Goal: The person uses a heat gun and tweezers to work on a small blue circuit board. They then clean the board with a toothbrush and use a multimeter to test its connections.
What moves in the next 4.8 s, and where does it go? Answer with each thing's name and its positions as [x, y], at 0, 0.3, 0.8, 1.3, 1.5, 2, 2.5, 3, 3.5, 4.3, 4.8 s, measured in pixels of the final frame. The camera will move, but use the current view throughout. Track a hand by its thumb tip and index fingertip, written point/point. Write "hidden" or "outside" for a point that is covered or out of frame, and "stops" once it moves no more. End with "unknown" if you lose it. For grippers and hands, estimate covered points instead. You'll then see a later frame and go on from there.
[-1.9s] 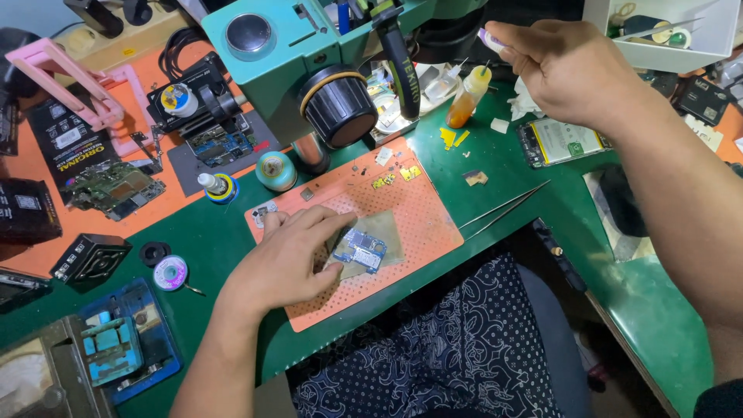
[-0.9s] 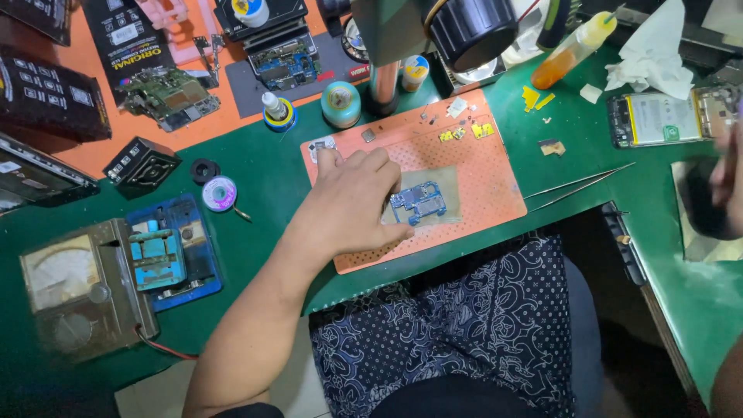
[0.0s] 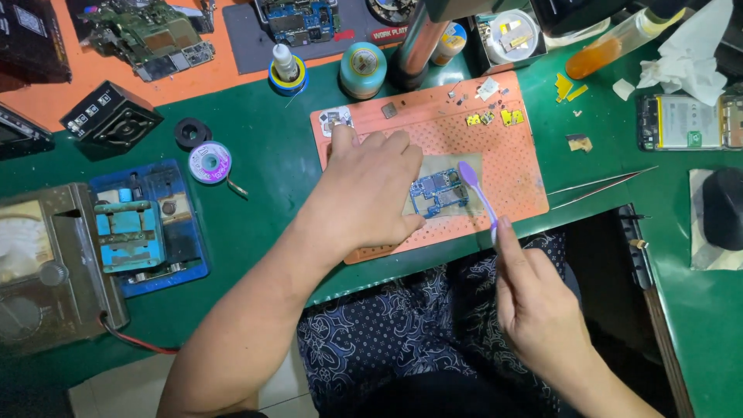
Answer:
purple and white toothbrush: [492, 218] [473, 223] [476, 228] [506, 216] [474, 220] [478, 216] [464, 213] [479, 208] [522, 213] [521, 210] [510, 196]
right hand: [500, 275]/[507, 224] [478, 286]/[482, 227] [480, 288]/[483, 228] [514, 271]/[515, 221] [486, 279]/[484, 220] [483, 281]/[483, 224] [476, 286]/[473, 226] [479, 277]/[487, 223] [531, 263]/[530, 216] [551, 252]/[529, 208] [571, 222]/[519, 193]

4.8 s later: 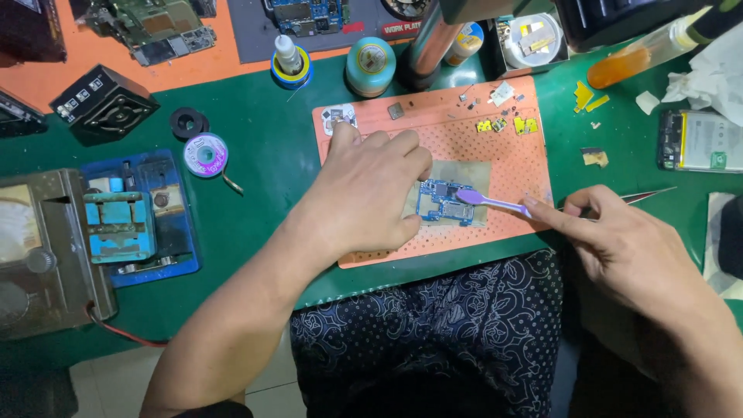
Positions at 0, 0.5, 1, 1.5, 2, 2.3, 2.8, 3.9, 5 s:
purple and white toothbrush: [518, 208] [504, 206] [483, 202] [495, 189] [506, 196] [518, 204] [538, 208] [475, 230] [477, 235]
right hand: [580, 240]/[527, 206] [576, 227]/[519, 201] [565, 226]/[503, 197] [564, 220]/[509, 188] [575, 221]/[525, 196] [582, 224]/[530, 203] [593, 230]/[552, 198] [473, 302]/[483, 245] [479, 297]/[484, 239]

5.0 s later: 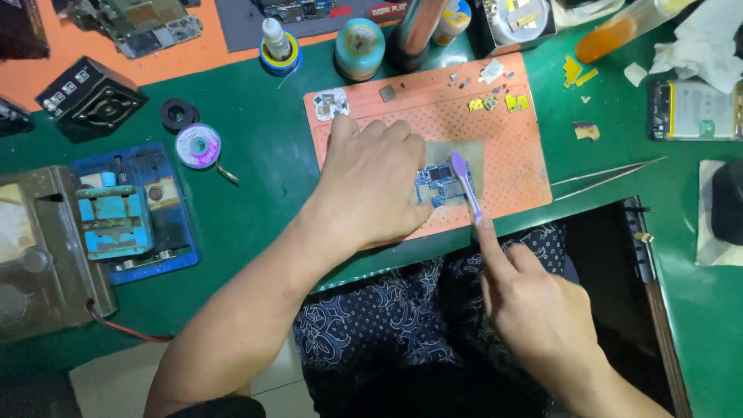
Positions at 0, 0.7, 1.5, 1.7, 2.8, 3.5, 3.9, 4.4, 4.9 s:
purple and white toothbrush: [476, 211] [493, 204] [627, 130] [663, 110] [647, 129] stops
small blue circuit board: [442, 183] [445, 180] [447, 177] [448, 176] [480, 163] [470, 175] [463, 172] stops
left hand: [426, 198]/[410, 160] [427, 201]/[415, 163] [418, 202]/[414, 165] [419, 200]/[418, 163] [453, 164]/[470, 123] [481, 212]/[502, 123] [463, 207]/[489, 121] stops
right hand: [480, 273]/[482, 215] [506, 257]/[504, 208] unknown

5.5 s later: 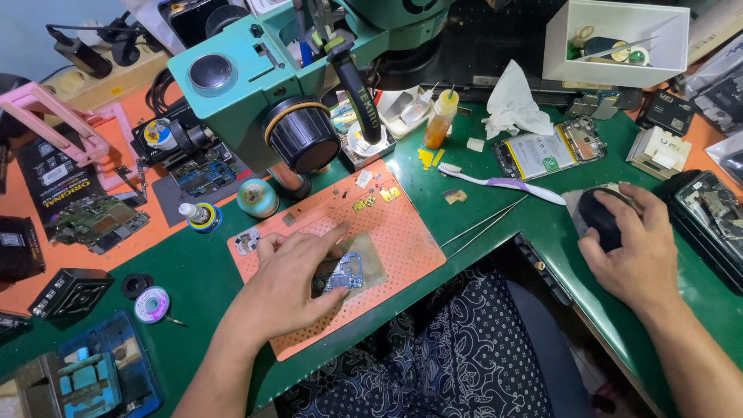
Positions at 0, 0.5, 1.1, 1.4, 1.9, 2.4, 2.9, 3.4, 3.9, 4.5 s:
right hand: [594, 231]/[602, 196] [589, 228]/[605, 194] [592, 225]/[603, 196] [593, 224]/[603, 195] [595, 231]/[609, 198] [597, 230]/[620, 199] [597, 227]/[615, 192] [597, 227]/[620, 192] [594, 230]/[613, 194] [594, 231]/[614, 192]

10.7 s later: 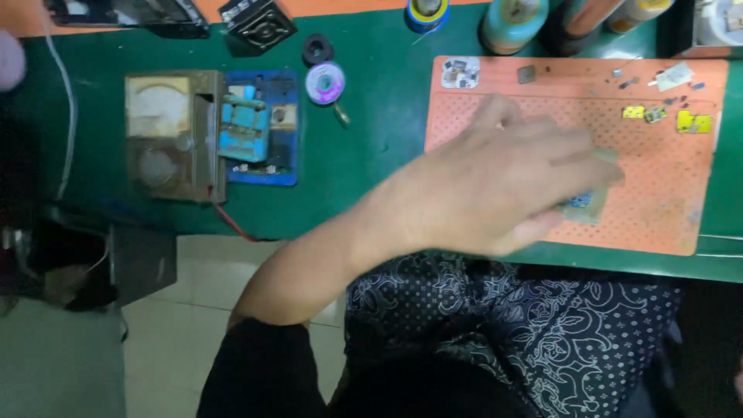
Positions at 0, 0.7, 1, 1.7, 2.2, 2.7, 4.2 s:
red multimeter probe: hidden [331, 234] [313, 322] [425, 413] [486, 365] [342, 254] [507, 143]
black multimeter probe: hidden [337, 230] [348, 250] [432, 403] [508, 357] [737, 405] [603, 257]
left hand: [553, 210]/[606, 181] [342, 230]/[340, 230] [295, 324]/[316, 320] outside [473, 398]/[497, 360] [379, 286]/[377, 251] [544, 148]/[548, 144]

